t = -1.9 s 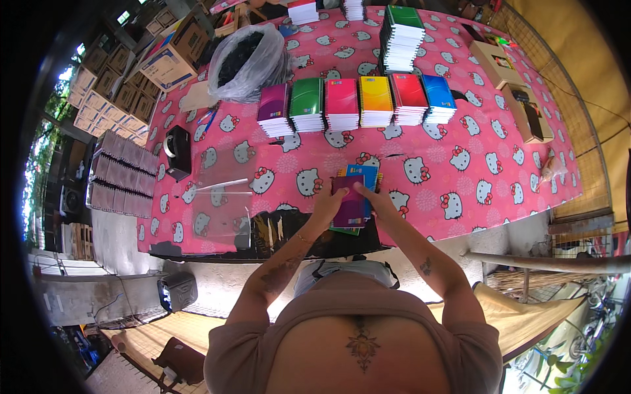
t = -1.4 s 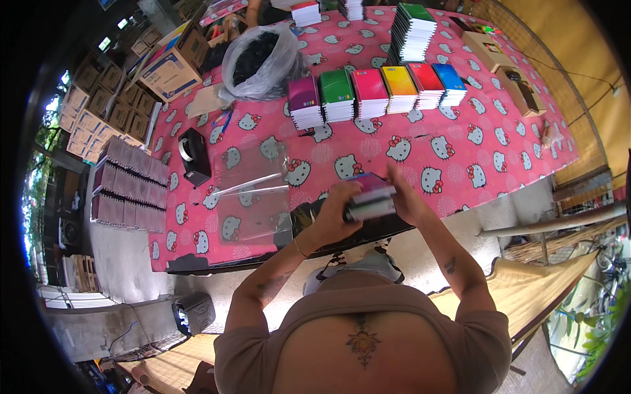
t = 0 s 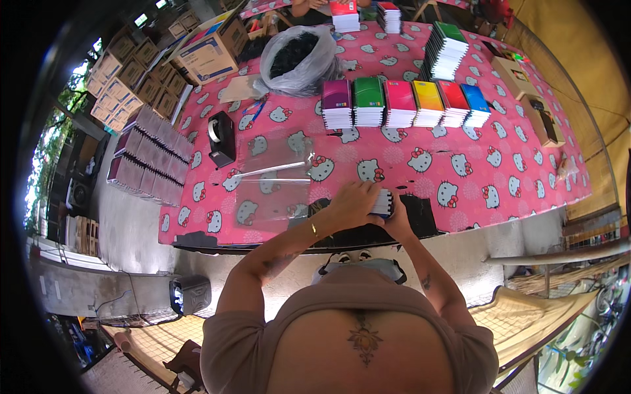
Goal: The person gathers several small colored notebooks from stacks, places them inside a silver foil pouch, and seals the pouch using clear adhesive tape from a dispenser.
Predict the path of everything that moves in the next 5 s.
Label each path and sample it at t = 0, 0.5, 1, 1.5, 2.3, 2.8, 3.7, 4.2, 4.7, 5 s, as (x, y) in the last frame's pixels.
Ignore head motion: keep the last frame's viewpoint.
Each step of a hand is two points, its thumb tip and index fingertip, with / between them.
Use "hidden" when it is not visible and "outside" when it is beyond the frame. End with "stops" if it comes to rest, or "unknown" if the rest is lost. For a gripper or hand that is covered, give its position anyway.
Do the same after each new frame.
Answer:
bundle of small colored spiral notebooks: (380, 203) (258, 176) (302, 177) (287, 172) (292, 177) stops
shiny clear plastic wrapper: (275, 182) (280, 192) (297, 182) (294, 185) (299, 185) (298, 189) (296, 179) (299, 174) stops
pile of shiny clear plastic sheets: (275, 182) (278, 190) (297, 183) (295, 185) (301, 183) stops
left hand: (380, 225)/(375, 186) (249, 169)/(249, 173) (295, 166)/(291, 175) (282, 161)/(282, 170) (274, 169)/(275, 176) (278, 203)/(275, 196) (266, 188)/(267, 186) (280, 144)/(280, 143) (295, 142)/(298, 135) (290, 147)/(290, 141)
right hand: (368, 216)/(381, 189) (305, 200)/(309, 167) (333, 203)/(335, 164) (313, 222)/(319, 191) (322, 180)/(321, 172) (321, 207)/(323, 199) (324, 183)/(324, 174) (289, 206)/(286, 185) stops

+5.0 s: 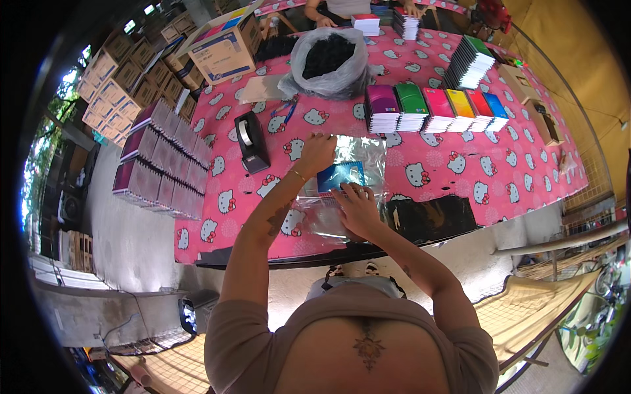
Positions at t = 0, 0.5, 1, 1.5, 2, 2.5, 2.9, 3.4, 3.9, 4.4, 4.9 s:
left hand: (333, 151)/(334, 145) (337, 178)/(340, 170) (340, 188)/(341, 177) (294, 182)/(292, 180) (252, 167)/(254, 169) (339, 184)/(325, 189) (351, 197)/(347, 183) (287, 175)/(278, 164) (251, 159)/(252, 159) (254, 164)/(256, 163) (299, 177)/(300, 167)
right hand: (342, 211)/(336, 191) (335, 209)/(335, 187) (348, 197)/(349, 173) (355, 196)/(352, 179) (355, 198)/(350, 182) (351, 202)/(348, 185) (341, 170)/(335, 162) (357, 169)/(350, 151) (327, 186)/(324, 168) (330, 186)/(326, 166) (326, 190)/(324, 171)

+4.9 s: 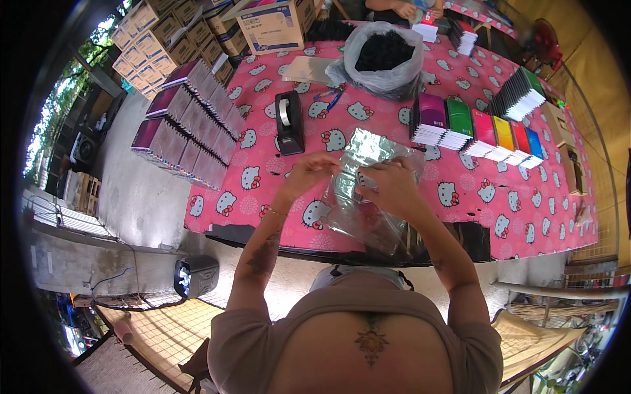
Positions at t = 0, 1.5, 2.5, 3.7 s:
left hand: (334, 171)/(337, 161) (369, 192)/(372, 176) (370, 180)/(369, 166) (343, 159)/(339, 154)
right hand: (361, 191)/(363, 172) (384, 188)/(380, 177) (379, 181)/(379, 166) (381, 173)/(387, 161)

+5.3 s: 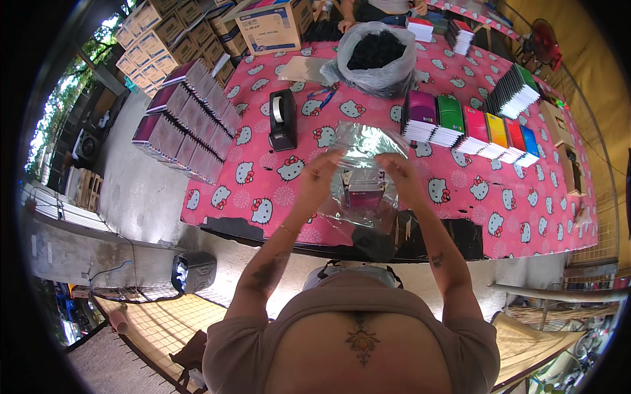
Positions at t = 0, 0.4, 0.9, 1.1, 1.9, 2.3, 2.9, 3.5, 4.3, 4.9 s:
bundle of small colored spiral notebooks: (363, 189) (355, 186) (354, 190) (357, 189) (361, 191) (362, 197) (363, 190) (364, 190) (359, 188) (235, 196)
shiny clear plastic wrapper: (363, 177) (332, 179) (334, 182) (340, 182) (365, 184) (366, 193) (364, 185) (361, 186) (363, 184) (231, 197)
left hand: (334, 161)/(335, 153) (272, 137)/(274, 135) (330, 172)/(336, 160) (341, 174)/(348, 166) (355, 168)/(355, 158) (359, 195)/(362, 176) (356, 177)/(353, 156) (278, 137)/(277, 137) (356, 168)/(354, 169) (237, 198)/(229, 194)
right hand: (380, 166)/(377, 157) (340, 189)/(345, 175) (342, 190)/(346, 175) (349, 191)/(356, 171) (367, 173)/(367, 164) (367, 199)/(362, 172) (370, 180)/(374, 163) (372, 180)/(377, 165) (365, 179)/(373, 160) (362, 219)/(367, 192)

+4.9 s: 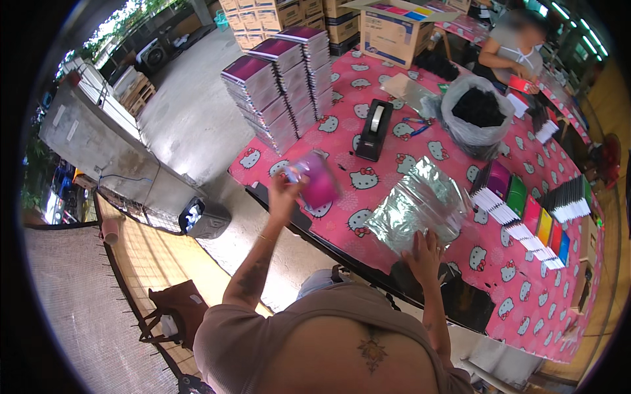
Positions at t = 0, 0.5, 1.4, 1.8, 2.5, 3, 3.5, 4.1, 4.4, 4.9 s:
bundle of small colored spiral notebooks: (314, 180) (256, 152) (262, 160) stops
shiny clear plastic wrapper: (314, 180) (256, 152) (262, 160) stops
bundle of small colored spiral notebooks: hidden hidden (565, 273) (513, 288) (520, 285) (520, 287) (520, 287) (505, 287) (498, 286) (503, 285)
left hand: (306, 180)/(297, 172) (255, 147)/(241, 154) (554, 254)/(560, 247) (519, 280)/(514, 274) (494, 296)/(507, 282) (533, 238)/(536, 231) (518, 226)/(526, 217) (517, 278)/(513, 271) (490, 192)/(501, 181) (495, 298)/(505, 282)
right hand: (405, 253)/(421, 232) (395, 251)/(405, 224) (558, 288)/(563, 283) (514, 282)/(517, 272) (509, 294)/(514, 286) (540, 275)/(545, 267) (532, 253)/(536, 240) (516, 282)/(518, 271) (518, 233)/(524, 220) (513, 293)/(515, 287)

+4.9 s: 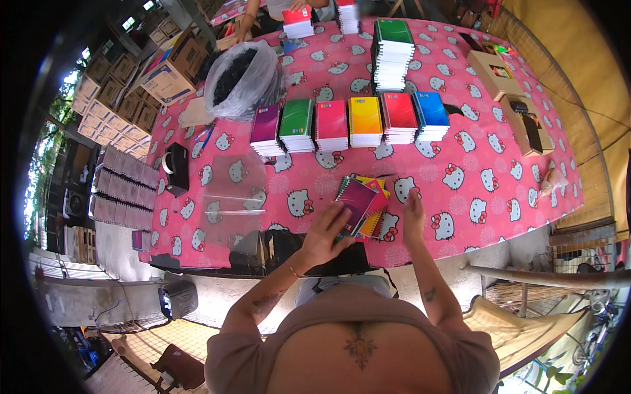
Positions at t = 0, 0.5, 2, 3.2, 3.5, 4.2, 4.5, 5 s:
bundle of small colored spiral notebooks: (361, 207) (348, 217) (315, 229) (309, 230) (309, 234) (247, 217) (238, 207) (248, 207)
left hand: (348, 230)/(344, 207) (318, 233)/(318, 205) (307, 253)/(303, 214) (294, 249)/(289, 216) (300, 257)/(294, 218) (237, 219)/(228, 211) (223, 202)/(229, 206) (224, 199)/(227, 210)
right hand: (392, 204)/(394, 195) (354, 211)/(353, 206) (301, 249)/(317, 217) (300, 249)/(319, 215) (302, 255)/(316, 221) (273, 230)/(276, 201) (264, 233)/(264, 195) (265, 208)/(265, 200)

